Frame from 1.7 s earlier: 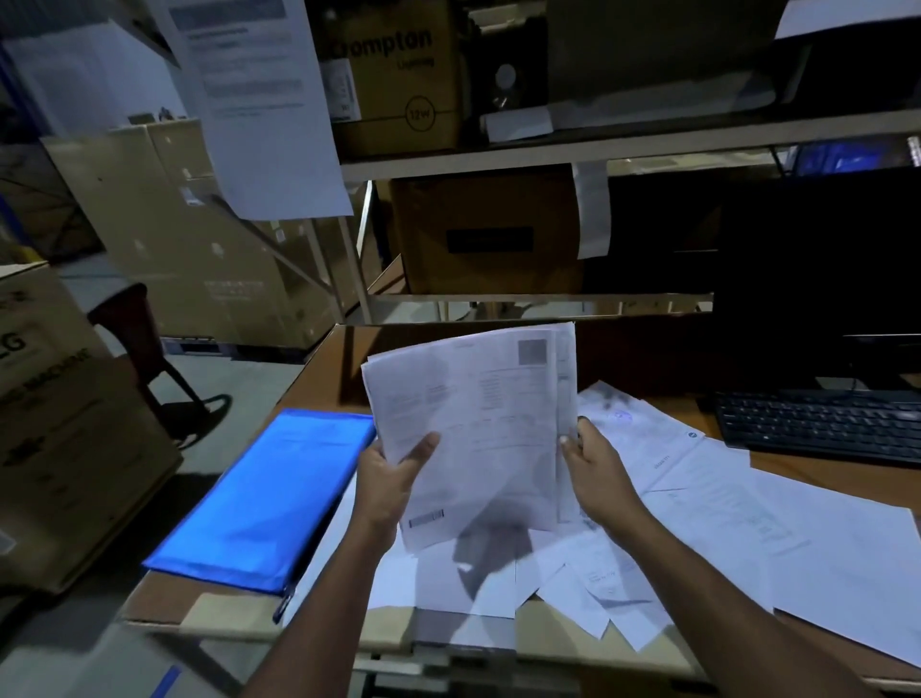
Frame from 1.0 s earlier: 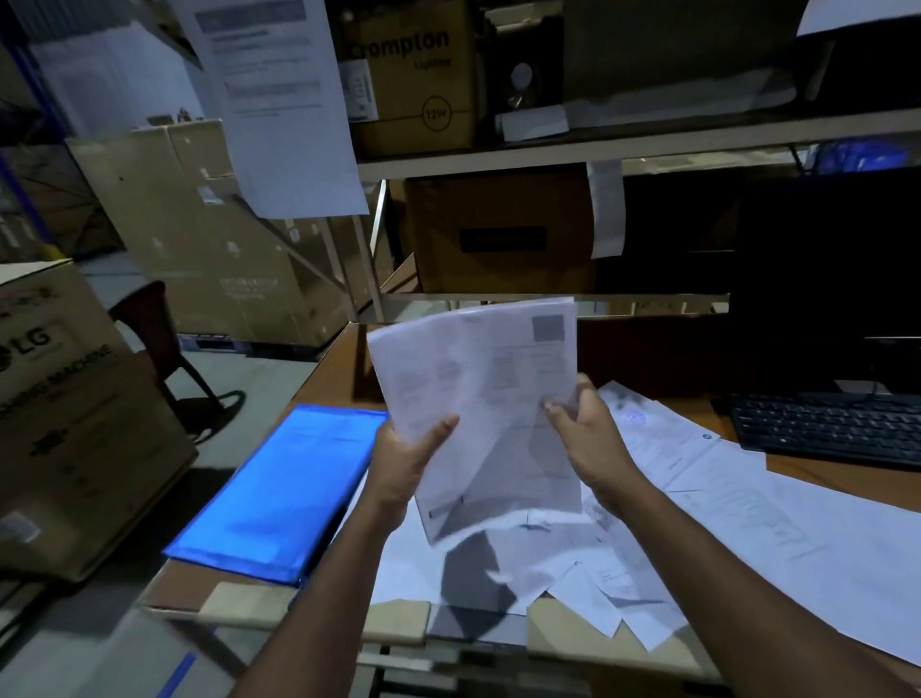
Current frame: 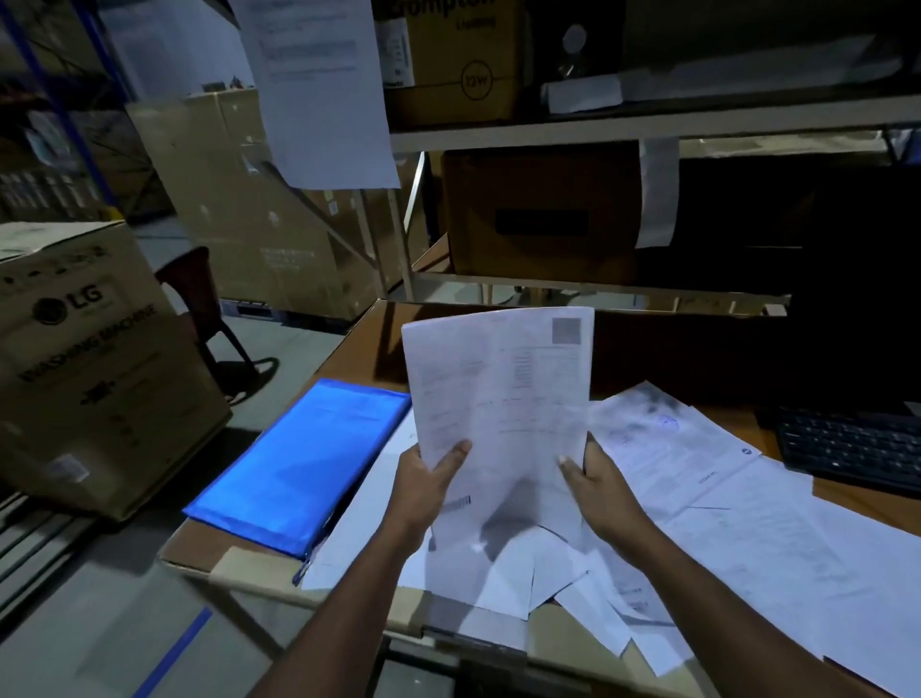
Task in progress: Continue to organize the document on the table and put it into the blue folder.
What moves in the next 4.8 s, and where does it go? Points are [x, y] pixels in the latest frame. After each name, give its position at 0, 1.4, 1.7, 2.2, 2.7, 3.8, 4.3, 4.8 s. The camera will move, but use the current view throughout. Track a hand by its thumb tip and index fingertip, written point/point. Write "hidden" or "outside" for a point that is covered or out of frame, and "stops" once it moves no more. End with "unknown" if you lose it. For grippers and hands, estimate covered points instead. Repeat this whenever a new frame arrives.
blue zip folder: [302, 465] [288, 451] [286, 445] [289, 449] [289, 452] [292, 462] [301, 461] [291, 460]
paper stack with QR code and barcode: [499, 425] [464, 464] [432, 483] [413, 451] [404, 451] [383, 475] [379, 453] hidden
left hand: [469, 435]/[461, 428] [279, 489]/[302, 475] [283, 497]/[294, 457] [290, 507]/[311, 466] [299, 506]/[321, 473] [307, 508]/[327, 483] [307, 516]/[327, 489] [321, 511]/[332, 492]
right hand: [563, 447]/[557, 424] [520, 479]/[510, 480] [490, 491]/[482, 499] [468, 464]/[457, 457] [446, 460]/[441, 457] [386, 479]/[384, 487] [345, 490]/[339, 493] [386, 486]/[395, 459]

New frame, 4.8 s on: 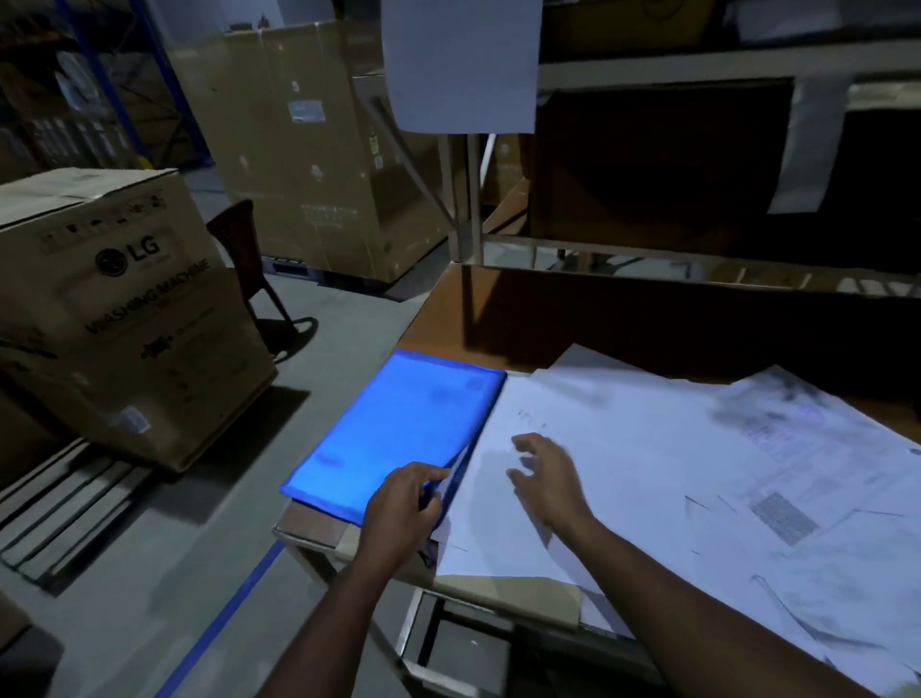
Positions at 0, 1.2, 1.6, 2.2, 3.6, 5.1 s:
stack of printed documents: hidden [601, 367] [618, 479] [627, 489] [607, 501] [562, 508]
sheet with purple stamps and QR code: [799, 453] [799, 453] [799, 453] [790, 455] [599, 491] hidden
left hand: [438, 491]/[447, 471] [588, 406]/[607, 417] [580, 488]/[566, 473] [577, 483]/[552, 452] [577, 470]/[568, 454] [532, 458]/[543, 463]
right hand: [508, 468]/[513, 439] [683, 448]/[671, 407] [728, 505]/[757, 464] [795, 499]/[882, 475] [705, 454]/[764, 450] [691, 563]/[672, 535]

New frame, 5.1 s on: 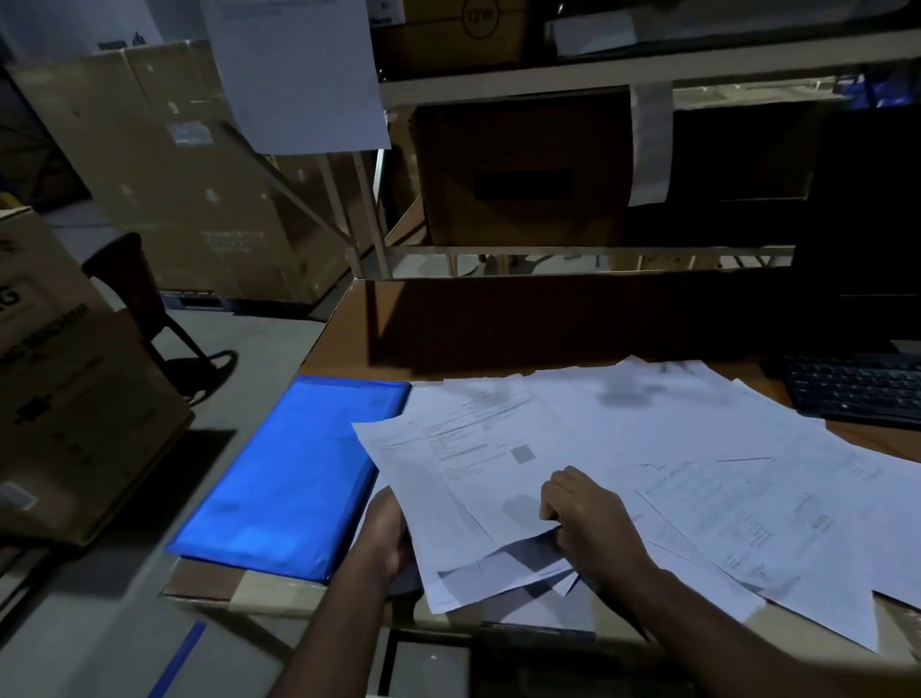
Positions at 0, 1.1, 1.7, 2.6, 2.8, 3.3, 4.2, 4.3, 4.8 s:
stack of printed documents: [463, 511] [472, 512] [462, 507] [479, 507] [476, 507] [487, 522] [480, 513] [484, 514] [478, 494]
printed sheet with small QR code: [482, 468] [550, 411] [475, 456] [477, 486] [476, 486] hidden hidden hidden hidden
sheet with purple stamps and QR code: hidden hidden hidden [588, 425] [547, 393] [518, 415] [479, 467] [494, 464] [525, 507]
left hand: [431, 467]/[441, 470] [431, 484]/[441, 480] [412, 468]/[436, 472] [424, 488]/[435, 475] [427, 488]/[440, 474] [427, 484]/[442, 472] [441, 477]/[438, 464] [445, 476]/[441, 464] [452, 488]/[447, 472]
right hand: [582, 541]/[559, 518] [619, 452]/[625, 460] [508, 553]/[480, 513] [609, 456]/[605, 458] [574, 389]/[556, 402] [565, 465]/[579, 469] [551, 505]/[552, 509] [586, 491]/[581, 483] [596, 428]/[589, 390]

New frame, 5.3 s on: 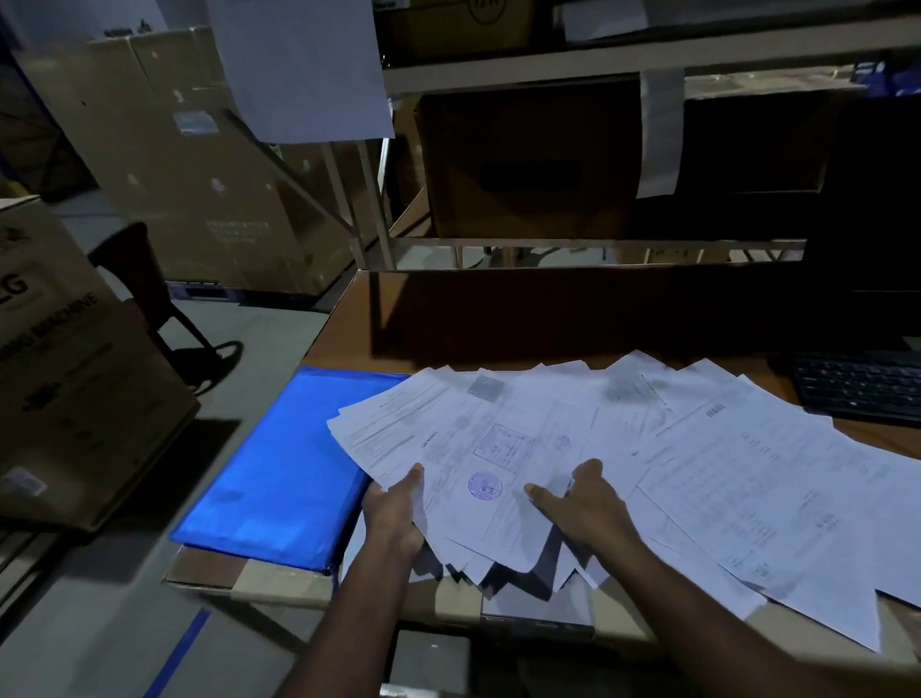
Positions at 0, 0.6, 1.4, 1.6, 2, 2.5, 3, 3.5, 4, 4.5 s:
stack of printed documents: [453, 468] [458, 475] [493, 475] [501, 433] [505, 431] [511, 404] [503, 402] [479, 399] [486, 457] [453, 479]
sheet with purple stamps and QR code: [507, 463] [541, 449] [493, 468] [501, 433] [505, 431] [511, 404] [503, 402] [479, 399] [486, 457] [453, 479]
left hand: [427, 467]/[418, 454] [428, 466]/[422, 450] [446, 454]/[446, 442] [444, 424]/[447, 406] [451, 368]/[445, 363] [478, 373]/[456, 361] [474, 416]/[456, 401] [429, 400]/[426, 396] [357, 498]/[336, 483] [293, 473]/[296, 469]
right hand: [530, 479]/[574, 471] [624, 454]/[616, 448] [556, 448]/[578, 425] [561, 388]/[562, 386] [578, 356]/[582, 347] [569, 372]/[586, 354] [566, 404]/[570, 397] [550, 405]/[538, 409] [546, 470]/[539, 470] [516, 477]/[508, 490]

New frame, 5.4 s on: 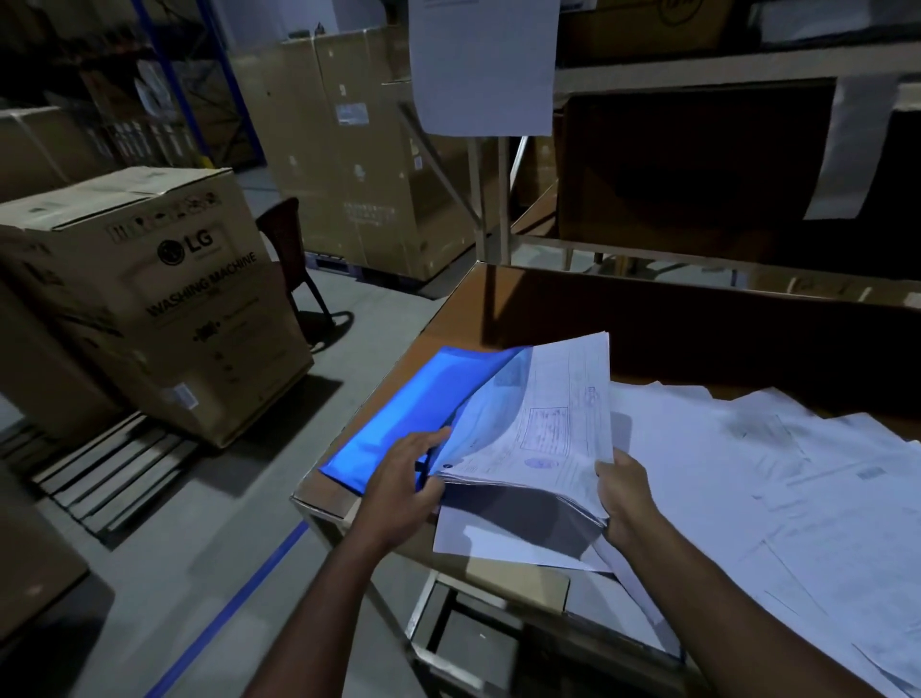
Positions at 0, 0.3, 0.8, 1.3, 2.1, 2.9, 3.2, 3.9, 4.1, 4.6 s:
blue zip folder: [423, 414] [422, 414] [442, 420] [448, 424] [464, 424] [440, 426] [435, 422] [433, 423] [437, 424] [416, 417]
stack of printed documents: [544, 425] [538, 427] [537, 450] [528, 459] [523, 454] [517, 430] [514, 461] [514, 444] [513, 429] hidden
sheet with purple stamps and QR code: [544, 425] [538, 427] [537, 450] [528, 459] hidden hidden hidden hidden hidden hidden
left hand: [433, 475]/[445, 431] [447, 471]/[458, 434] [461, 482]/[482, 449] [459, 487]/[481, 458] [477, 490]/[494, 457] [451, 490]/[470, 461] [438, 487]/[457, 458] [449, 485]/[472, 459] [444, 486]/[468, 462] [424, 472]/[435, 446]
right hand: [596, 468]/[581, 447] [586, 451]/[573, 435] [552, 458]/[543, 449] [541, 452]/[533, 448] [522, 460]/[517, 471] [492, 469]/[488, 469] [542, 451]/[543, 453] [518, 473]/[513, 472] [498, 459]/[487, 461] [459, 450]/[459, 438]

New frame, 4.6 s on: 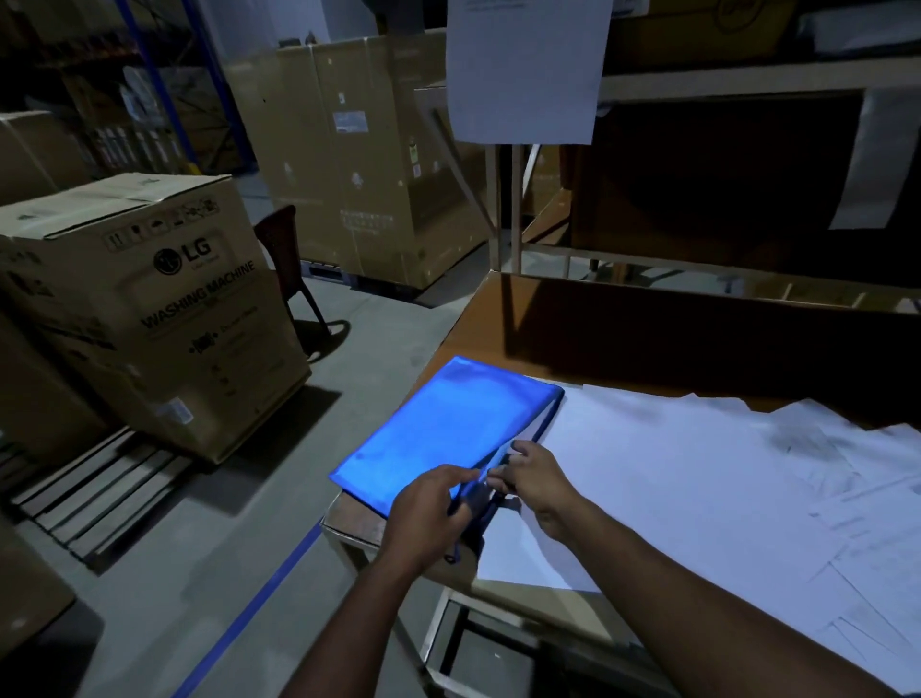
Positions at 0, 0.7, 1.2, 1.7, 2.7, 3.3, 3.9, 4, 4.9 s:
sheet with QR code and box stamp: hidden [655, 486] [701, 494] [714, 426] [703, 543] hidden hidden hidden hidden
form with handwritten table: hidden outside outside outside outside [703, 541] [628, 525] [628, 523] [603, 549]
faintly printed white sheet: hidden hidden hidden hidden hidden [901, 548] [784, 500] [792, 445] [688, 476]
left hand: [464, 495]/[473, 466] [586, 488]/[583, 471] [638, 502]/[631, 463] [659, 435]/[607, 423] [651, 510]/[650, 499] [624, 499]/[628, 497] [586, 497]/[582, 484] [586, 496]/[581, 482] [570, 474]/[577, 486]
right hand: [501, 471]/[501, 458] [648, 528]/[690, 501] [639, 541]/[677, 503] [817, 468]/[792, 460] [908, 564]/outside [815, 525]/[787, 512] [817, 516]/[850, 513] [868, 483]/[894, 472] [664, 560]/[658, 556]

